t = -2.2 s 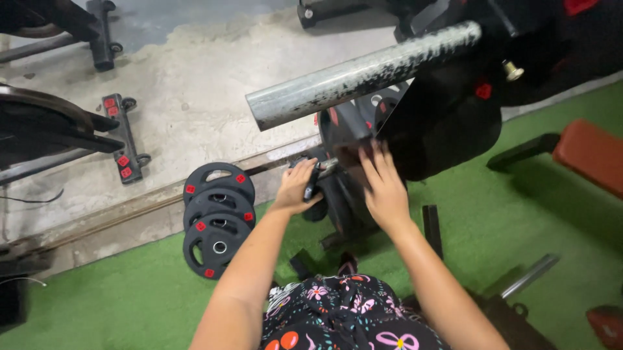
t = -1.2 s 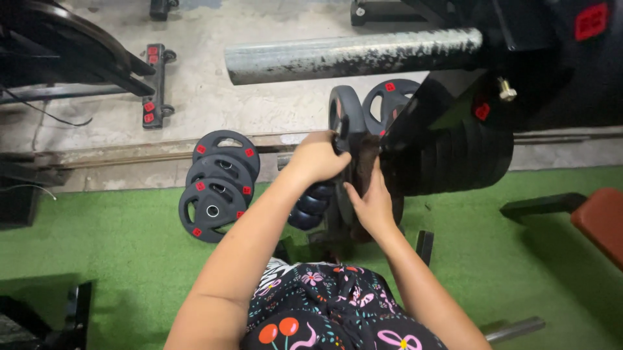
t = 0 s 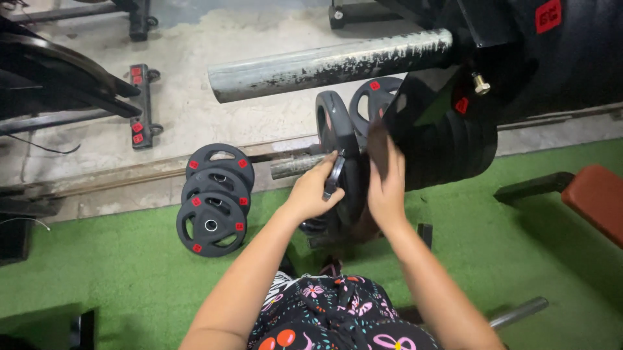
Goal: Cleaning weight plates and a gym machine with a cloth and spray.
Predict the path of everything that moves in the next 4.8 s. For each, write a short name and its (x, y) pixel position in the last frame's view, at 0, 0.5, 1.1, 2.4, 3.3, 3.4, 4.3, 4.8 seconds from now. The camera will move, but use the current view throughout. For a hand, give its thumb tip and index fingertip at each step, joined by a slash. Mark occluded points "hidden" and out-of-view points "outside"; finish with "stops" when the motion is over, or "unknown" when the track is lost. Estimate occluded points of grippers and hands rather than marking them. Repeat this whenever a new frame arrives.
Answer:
brown cloth: (377, 151) (354, 150) (326, 150) (321, 110) (313, 113) (313, 110) (343, 206) (252, 207)
dark spray bottle: (324, 202) (318, 207) (275, 197) (270, 208) (272, 213) (273, 212) (289, 236) (231, 239)
large black weight plate: (342, 151) (339, 157) (326, 157) (335, 167) (335, 166) (336, 164) (326, 160) (326, 160)
left hand: (340, 192)/(334, 152) (328, 210)/(333, 168) (286, 200)/(295, 165) (281, 207)/(289, 171) (281, 212)/(289, 177) (282, 212)/(290, 176) (300, 250)/(324, 217) (240, 239)/(253, 210)
right hand: (371, 164)/(386, 140) (319, 100)/(316, 92) (334, 177)/(336, 137) (327, 112)/(332, 97) (320, 119)/(323, 98) (318, 122)/(323, 108) (348, 201)/(354, 181) (276, 218)/(288, 202)

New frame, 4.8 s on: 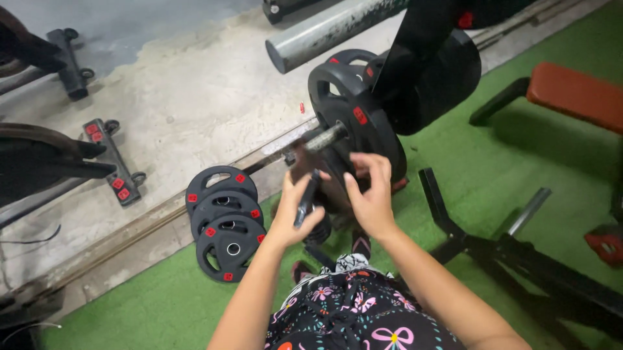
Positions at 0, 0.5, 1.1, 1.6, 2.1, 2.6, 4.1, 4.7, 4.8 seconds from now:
brown cloth: (319, 177) (299, 169) (310, 203) (337, 174) (361, 143) (321, 111) (349, 155) (355, 145) (346, 134)
dark spray bottle: (312, 214) (317, 211) (391, 195) (400, 115) (400, 121) (392, 134) (401, 137) (402, 129) (404, 130)
large black weight plate: (357, 124) (357, 124) (357, 124) (361, 117) (354, 112) (359, 120) (354, 119) (353, 114) (353, 112)
left hand: (319, 211)/(323, 178) (333, 203)/(322, 163) (313, 171)/(286, 158) (313, 157)/(318, 154) (393, 159)/(380, 137) (332, 91)/(329, 76) (373, 155)/(360, 142) (373, 136)/(363, 117) (365, 119)/(355, 103)
right hand: (345, 178)/(353, 158) (314, 227)/(322, 186) (387, 178)/(387, 180) (377, 109)/(381, 89) (381, 119)/(386, 110) (373, 140)/(397, 135) (381, 143)/(395, 139) (373, 131)/(387, 126) (376, 131)/(387, 126)

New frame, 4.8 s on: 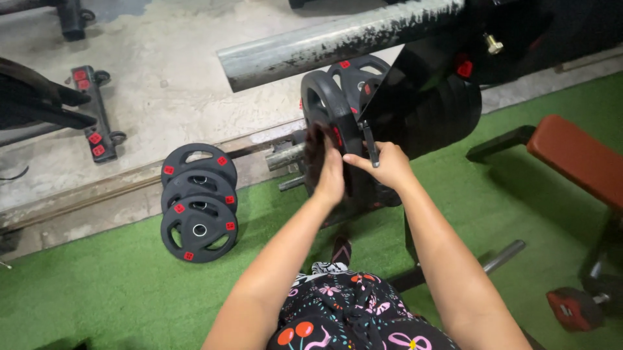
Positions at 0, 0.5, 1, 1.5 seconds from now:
brown cloth: (316, 156) (303, 142) (312, 132) (326, 162)
dark spray bottle: (378, 165) (375, 167) (375, 183) (382, 203)
left hand: (337, 146)/(334, 124) (315, 133)/(333, 124) (330, 128)/(330, 114) (355, 166)/(350, 155)
right hand: (348, 161)/(364, 155) (345, 160)/(361, 158) (350, 185)/(366, 177) (367, 191)/(373, 178)

